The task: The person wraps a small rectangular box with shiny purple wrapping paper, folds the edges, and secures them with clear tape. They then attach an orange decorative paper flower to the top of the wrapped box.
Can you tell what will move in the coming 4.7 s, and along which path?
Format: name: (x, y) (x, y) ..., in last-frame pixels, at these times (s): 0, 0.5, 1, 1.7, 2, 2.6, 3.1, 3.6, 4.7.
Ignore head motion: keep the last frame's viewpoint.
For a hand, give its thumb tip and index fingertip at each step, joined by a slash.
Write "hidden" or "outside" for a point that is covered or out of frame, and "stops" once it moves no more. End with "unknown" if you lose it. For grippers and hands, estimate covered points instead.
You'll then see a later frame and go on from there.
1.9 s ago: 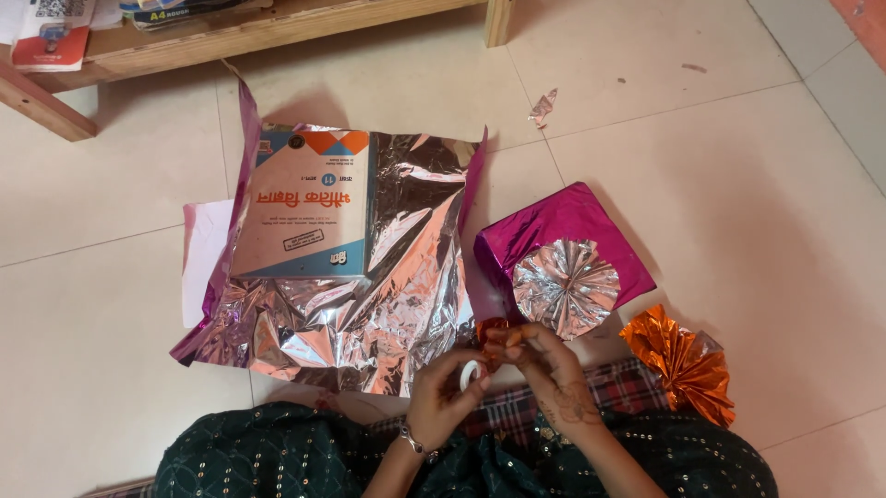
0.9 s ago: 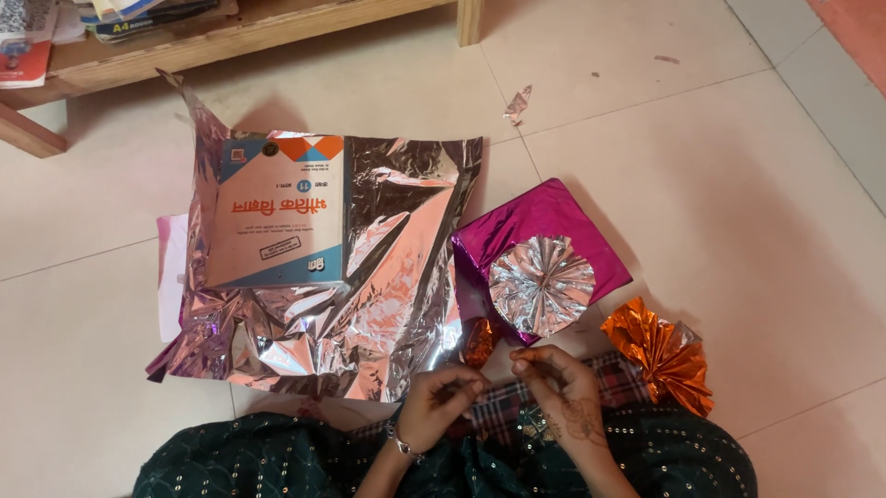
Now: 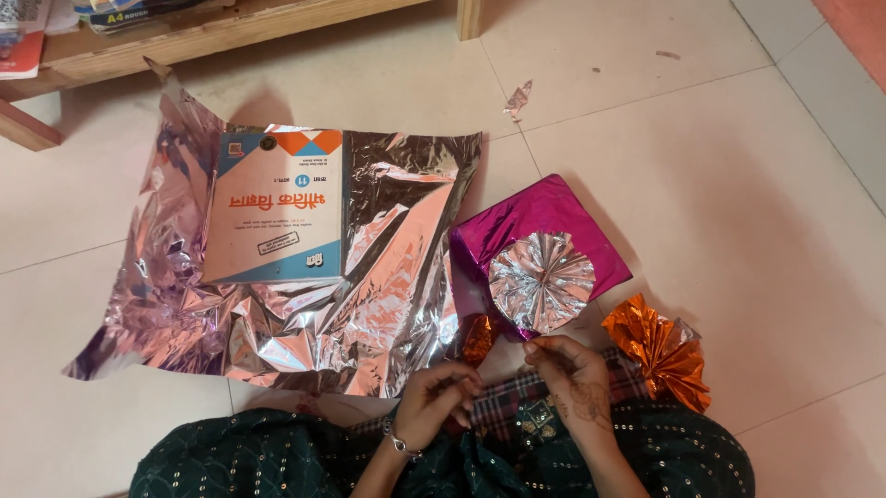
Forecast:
left hand: (462, 383)/(476, 378) (457, 376)/(468, 375) (466, 370)/(473, 369) (455, 362)/(467, 366) (455, 361)/(464, 367) (453, 360)/(466, 363) (459, 362)/(470, 370) (467, 375)/(473, 371) (470, 379)/(476, 379)
right hand: (527, 351)/(525, 349) (516, 349)/(523, 338) (495, 371)/(487, 345) (495, 390)/(477, 358) (496, 392)/(477, 357) (495, 394)/(478, 360) (478, 369)/(481, 354) (516, 344)/(524, 330) (508, 352)/(514, 333)

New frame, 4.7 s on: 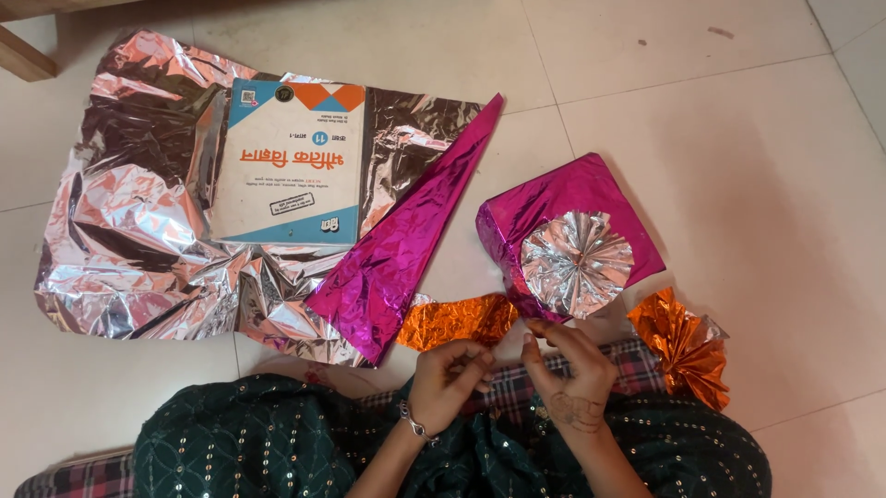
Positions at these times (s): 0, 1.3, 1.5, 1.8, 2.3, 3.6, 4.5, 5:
right hand: (529, 337)/(538, 318) (528, 335)/(532, 320) (528, 338)/(533, 322) (528, 340)/(532, 322) (500, 354)/(505, 339) (499, 363)/(492, 341) (497, 367)/(505, 322) (505, 358)/(517, 316)

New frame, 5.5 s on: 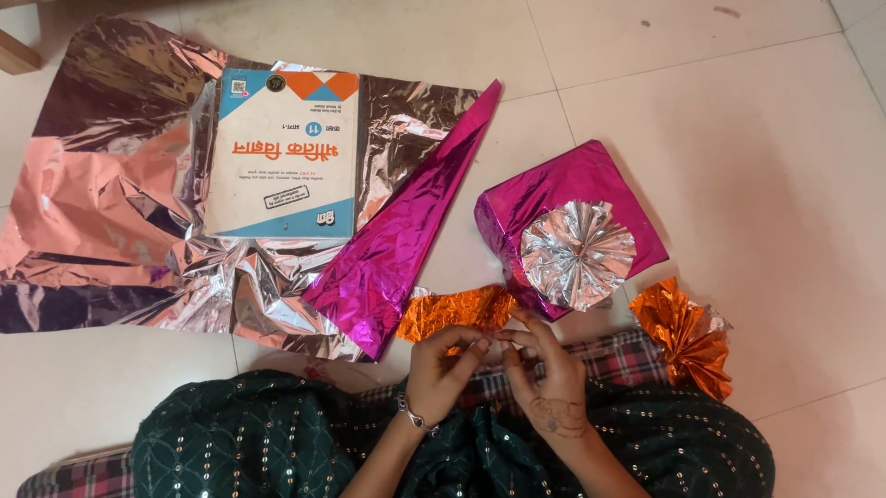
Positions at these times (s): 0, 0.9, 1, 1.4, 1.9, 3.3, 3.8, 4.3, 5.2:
left hand: (481, 346)/(486, 340) (480, 348)/(485, 340) (480, 348)/(486, 341) (478, 354)/(488, 356) (482, 379)/(493, 355) (485, 382)/(489, 352) (483, 382)/(486, 356) stops
right hand: (506, 348)/(517, 307) (508, 353)/(520, 307) (515, 352)/(523, 308) (515, 374)/(495, 330) (499, 370)/(495, 327) (496, 366)/(494, 313) (497, 367)/(492, 321) stops

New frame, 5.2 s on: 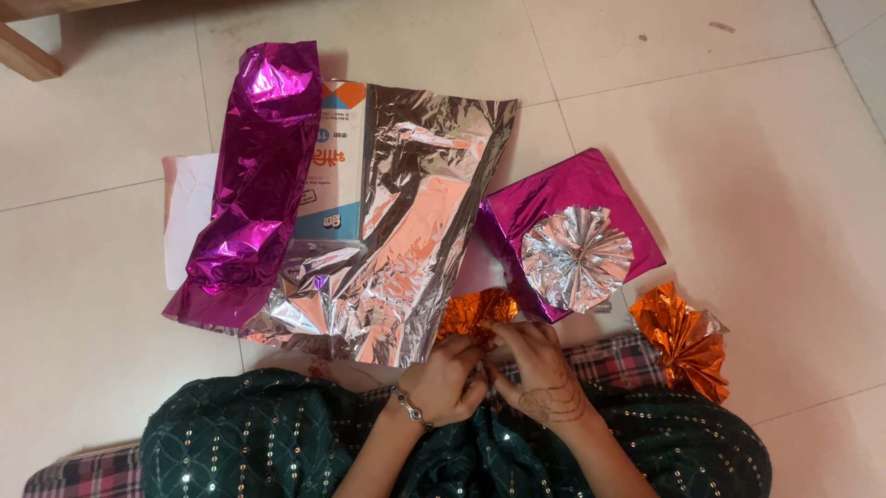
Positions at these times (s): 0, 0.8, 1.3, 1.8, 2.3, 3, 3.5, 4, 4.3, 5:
small roll of clear tape: (483, 367) (491, 370) (536, 392) (658, 344) (649, 336) (626, 335) (601, 360) (594, 363) (589, 360) (580, 363)
small metal blade: (602, 307) (602, 307) (602, 307) hidden hidden (586, 344) (593, 349) (592, 347) (591, 344) hidden
left hand: (477, 380)/(481, 359) (482, 362)/(492, 361) (516, 366)/(527, 357) (594, 339)/(597, 315) (585, 330)/(585, 328) (593, 353)/(581, 336) (596, 355)/(590, 335) (588, 349)/(585, 339) (586, 345)/(583, 336) (564, 360)/(555, 350)
right hand: (495, 369)/(491, 321) (505, 381)/(492, 327) (562, 398)/(544, 358) (681, 354)/(680, 326) (669, 345)/(671, 315) (658, 359)/(653, 318) (611, 371)/(603, 320) (600, 368)/(595, 320) (597, 360)/(596, 315) (596, 364)/(588, 323)

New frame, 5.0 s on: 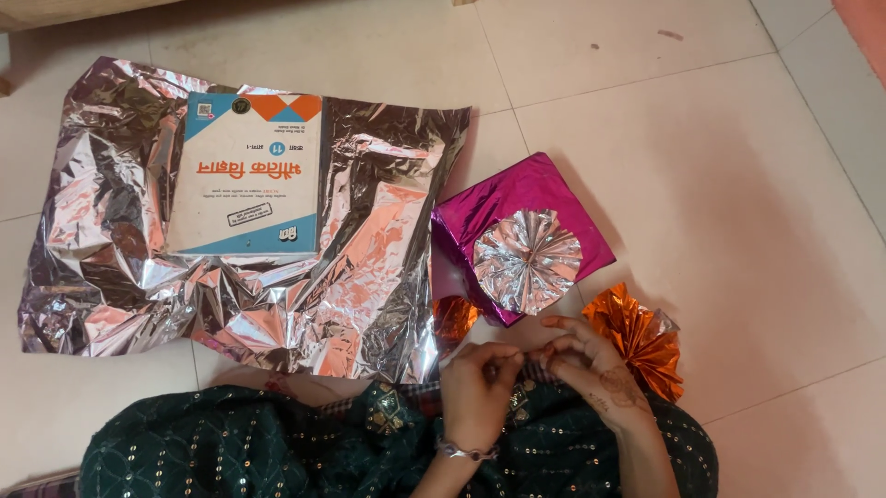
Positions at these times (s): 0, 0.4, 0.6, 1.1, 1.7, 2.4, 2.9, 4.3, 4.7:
small roll of clear tape: (534, 362) (468, 330) stops
strip of clear tape: hidden (524, 349) (520, 345) (546, 267) (537, 247) (538, 258) stops
left hand: (517, 360)/(509, 350) (485, 360)/(475, 356) (501, 345)/(495, 344) (512, 261)/(507, 259) (519, 245)/(519, 237) (528, 260)/(526, 250) (524, 257)/(524, 254) (527, 254)/(527, 254) (525, 257)/(519, 256)
right hand: (549, 362)/(542, 323) (547, 354)/(538, 316) (550, 345)/(538, 313) (631, 248)/(584, 243) (580, 243)/(560, 233) (560, 261)/(550, 241) (556, 264)/(548, 245) (543, 279)/(551, 255) (541, 280)/(557, 253)

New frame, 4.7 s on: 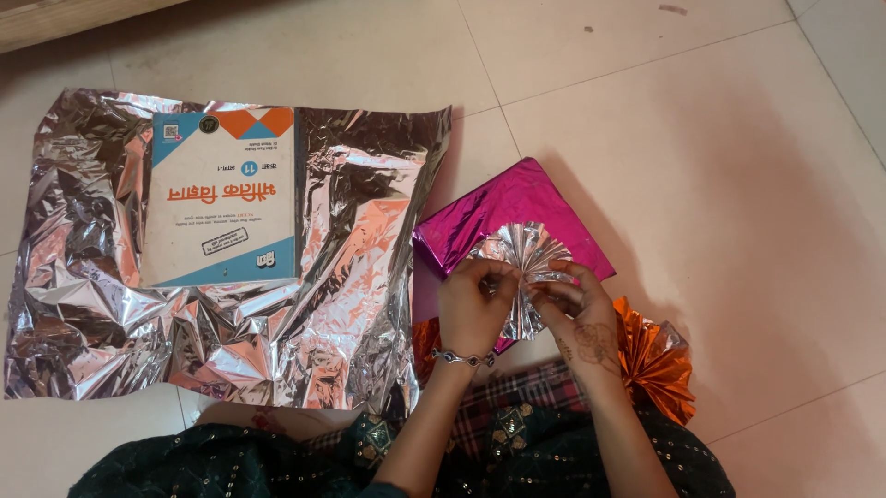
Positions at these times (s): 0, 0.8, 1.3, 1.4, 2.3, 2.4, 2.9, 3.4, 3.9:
round pleated foil flower, orange with silver back: (522, 275) (520, 275) (518, 275) (518, 274) (517, 275) (517, 275) (520, 277) (528, 263) (606, 141)
left hand: (514, 274)/(509, 272) (515, 271)/(509, 270) (512, 272)/(506, 271) (512, 272)/(505, 272) (509, 273)/(500, 270) (506, 272)/(499, 268) (503, 271)/(495, 266) (477, 281)/(473, 272) (524, 303)/(509, 262)
right hand: (534, 297)/(550, 266) (533, 295)/(550, 266) (530, 294)/(551, 267) (530, 294)/(551, 266) (528, 297)/(540, 276) (529, 297)/(541, 276) (552, 286)/(571, 267) (571, 270)/(566, 266) (624, 175)/(641, 171)

